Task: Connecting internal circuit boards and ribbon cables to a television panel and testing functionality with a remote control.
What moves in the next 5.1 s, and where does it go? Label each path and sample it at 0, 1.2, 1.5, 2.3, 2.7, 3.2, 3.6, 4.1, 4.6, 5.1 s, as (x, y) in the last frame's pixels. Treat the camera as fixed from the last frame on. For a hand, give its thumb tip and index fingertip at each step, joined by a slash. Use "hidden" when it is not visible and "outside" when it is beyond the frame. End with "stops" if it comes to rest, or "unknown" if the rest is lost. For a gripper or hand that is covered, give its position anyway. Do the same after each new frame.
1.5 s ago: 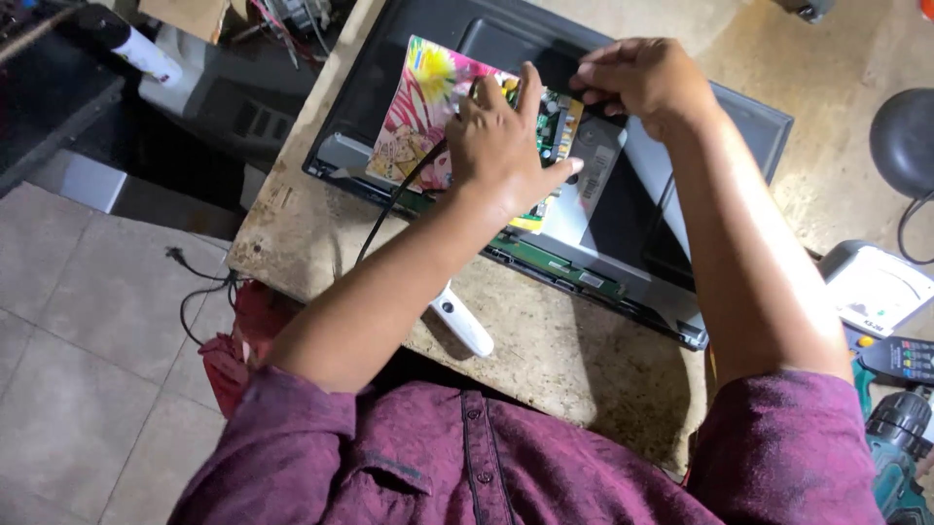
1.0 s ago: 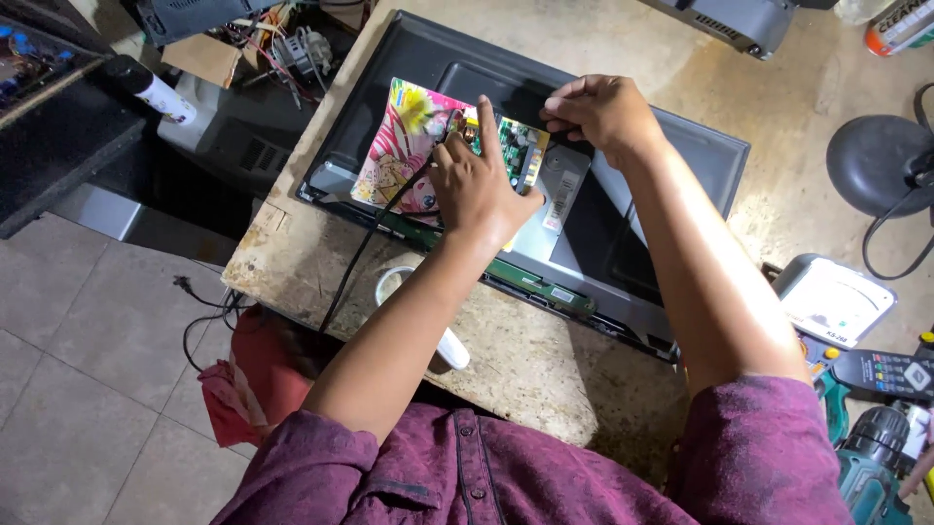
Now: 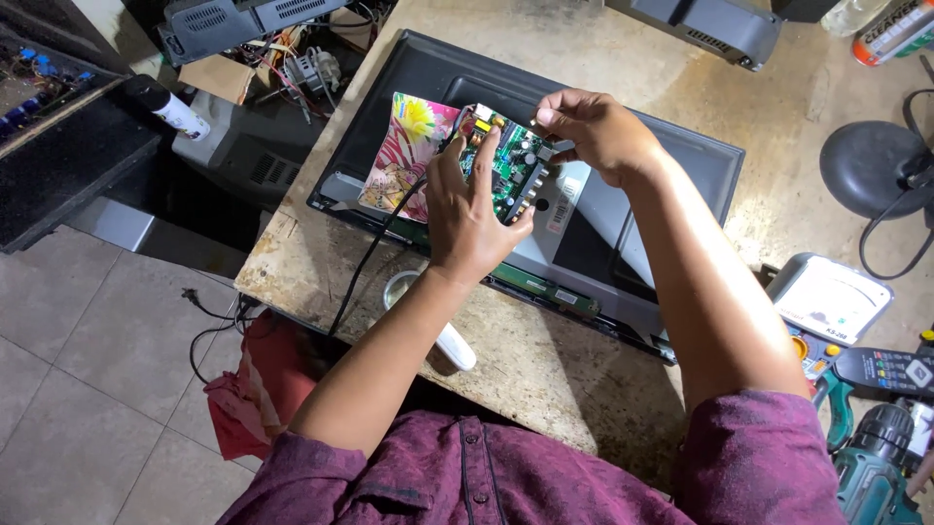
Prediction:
green main circuit board: (504, 160) (508, 172) (506, 153) (474, 163) (474, 163) (478, 161) (451, 160) (462, 164) stops
black power cord with plug: (360, 265) (360, 265) (360, 265) (360, 265) (360, 265) (360, 265) (360, 265) (360, 265) (360, 265) (203, 219)
left hand: (529, 208)/(492, 132) (531, 217)/(498, 159) (534, 191)/(482, 138) (356, 197)/(346, 168) (362, 188)/(364, 168) (369, 186)/(370, 177) (379, 184)/(378, 178) (300, 312)/(266, 316) (328, 353)/(321, 353) (186, 236)/(194, 236)
right hand: (535, 115)/(538, 124) (539, 142)/(537, 140) (535, 123)/(532, 106) (539, 124)/(545, 110) (543, 132)/(539, 126) (510, 216)/(499, 115) (462, 218)/(482, 110) (530, 226)/(547, 152) (540, 388)/(552, 368) (535, 386)/(545, 374)

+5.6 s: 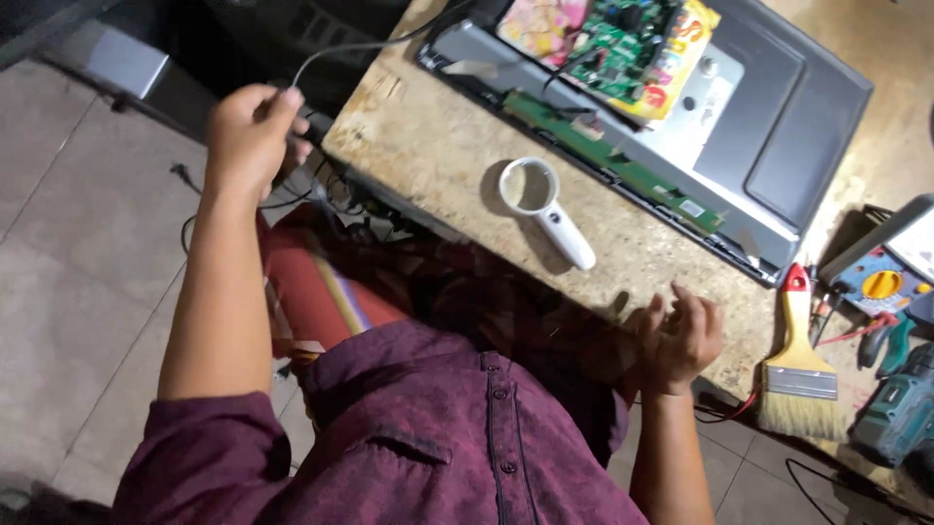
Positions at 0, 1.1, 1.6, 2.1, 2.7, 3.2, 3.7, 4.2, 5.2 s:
black power cord with plug: (293, 88) (246, 277) (71, 191) (337, 319) (367, 321) (388, 271) (398, 246) (371, 228) (360, 230)
left hand: (290, 94)/(299, 110) (224, 249)/(259, 256) outside (341, 316)/(378, 300) (401, 333)/(402, 323) (385, 272)/(381, 261) (391, 250)/(384, 246) (373, 228)/(361, 228) (376, 208)/(363, 210)
right hand: (664, 297)/(676, 288) (228, 150)/(201, 131) (409, 338)/(406, 332) (302, 266)/(309, 266) (341, 239)/(347, 226) (531, 346)/(532, 331) (537, 349)/(540, 336) (530, 356)/(533, 342) (606, 349)/(605, 338)

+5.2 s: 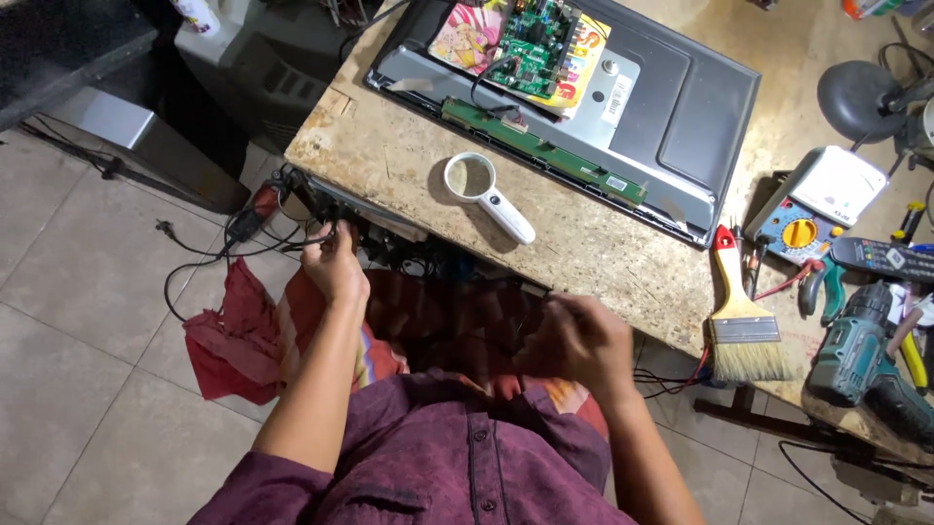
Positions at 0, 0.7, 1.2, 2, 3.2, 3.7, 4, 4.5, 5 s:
black power cord with plug: (328, 239) (335, 241) (297, 93) (303, 101) stops
black remote control: (887, 260) (887, 260) (887, 260) (887, 260) (900, 260) (901, 281) (821, 266) (618, 230) (552, 229)
left hand: (344, 221)/(331, 224) (361, 233)/(329, 248) (308, 85)/(285, 94) (315, 90)/(299, 111) (323, 94)/(312, 114) stops
right hand: (554, 310)/(552, 299) (628, 252)/(628, 247) (624, 254)/(627, 249) (634, 254)/(634, 251) (919, 240)/outside outside unknown

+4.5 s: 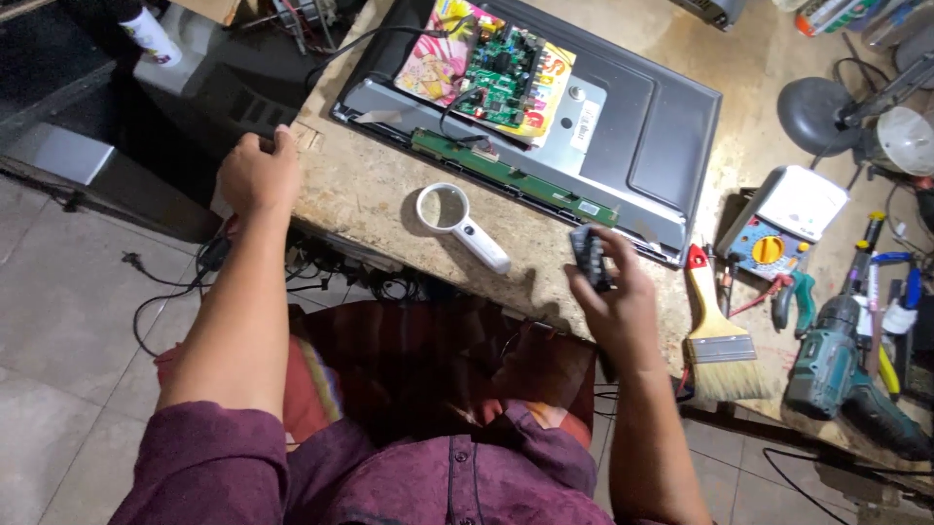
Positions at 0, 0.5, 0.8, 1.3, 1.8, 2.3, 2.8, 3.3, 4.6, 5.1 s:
black remote control: (591, 258) (523, 260) (516, 256) (517, 255) (514, 258) (512, 259) (547, 288) (820, 344) (806, 341) (806, 341)
white magnifying glass: (463, 227) (463, 227) (463, 227) (463, 227) (463, 227) (470, 227) (530, 254) (797, 313) (820, 268) (820, 268)
right hand: (565, 274)/(593, 230) (494, 273)/(514, 227) (485, 270)/(506, 222) (487, 270)/(507, 222) (487, 273)/(502, 226) (495, 281)/(510, 217) (526, 303)/(545, 263) (788, 342)/(824, 333) (682, 323)/(713, 308) (717, 321)/(738, 313)

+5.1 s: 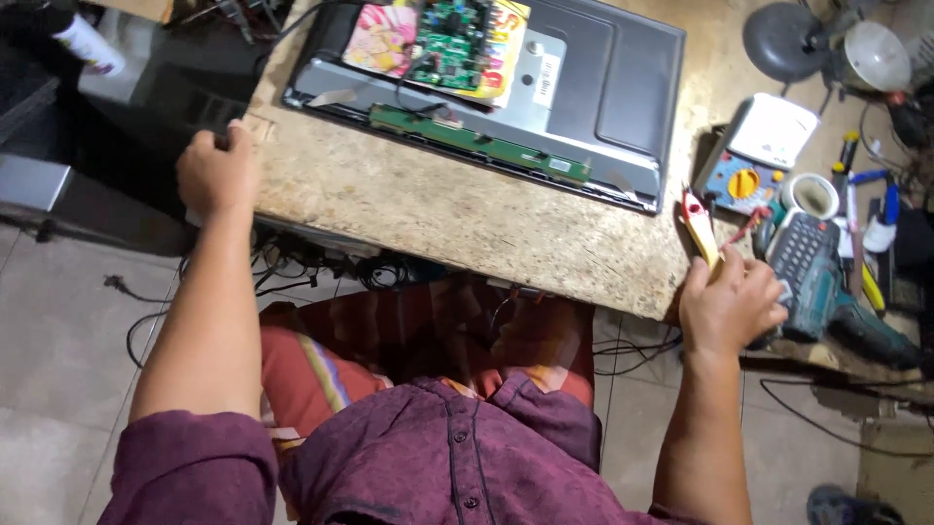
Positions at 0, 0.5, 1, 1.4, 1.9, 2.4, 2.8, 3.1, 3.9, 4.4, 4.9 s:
black power cord with plug: (222, 139) (223, 135) (221, 135) (267, 35) stops
paintbrush with red-tipped handle: (709, 255) (741, 247) (779, 238) (768, 263) stops
flat television panel: (511, 85) (511, 85) (511, 85) (511, 85) (505, 76) (511, 79) (515, 77) (529, 75) (512, 75) (509, 78) (509, 70)
left hand: (232, 126)/(224, 146) (230, 126)/(229, 149) (230, 130)/(229, 151) (281, 121)/(250, 78) (283, 121)/(266, 85) (281, 113)/(256, 77) (285, 99)/(274, 82) (368, 76)/(352, 65) (396, 73)/(387, 73) (396, 73)/(385, 73) (392, 61)/(381, 68)
right hand: (700, 261)/(721, 250) (736, 251)/(743, 230) (784, 230)/(808, 221) (605, 215)/(683, 180) (600, 213)/(672, 177) (687, 191)/(695, 180) (689, 200)/(707, 185) (685, 205)/(705, 185) (656, 224)/(692, 177) (650, 219)/(680, 183) (669, 204)/(679, 196)

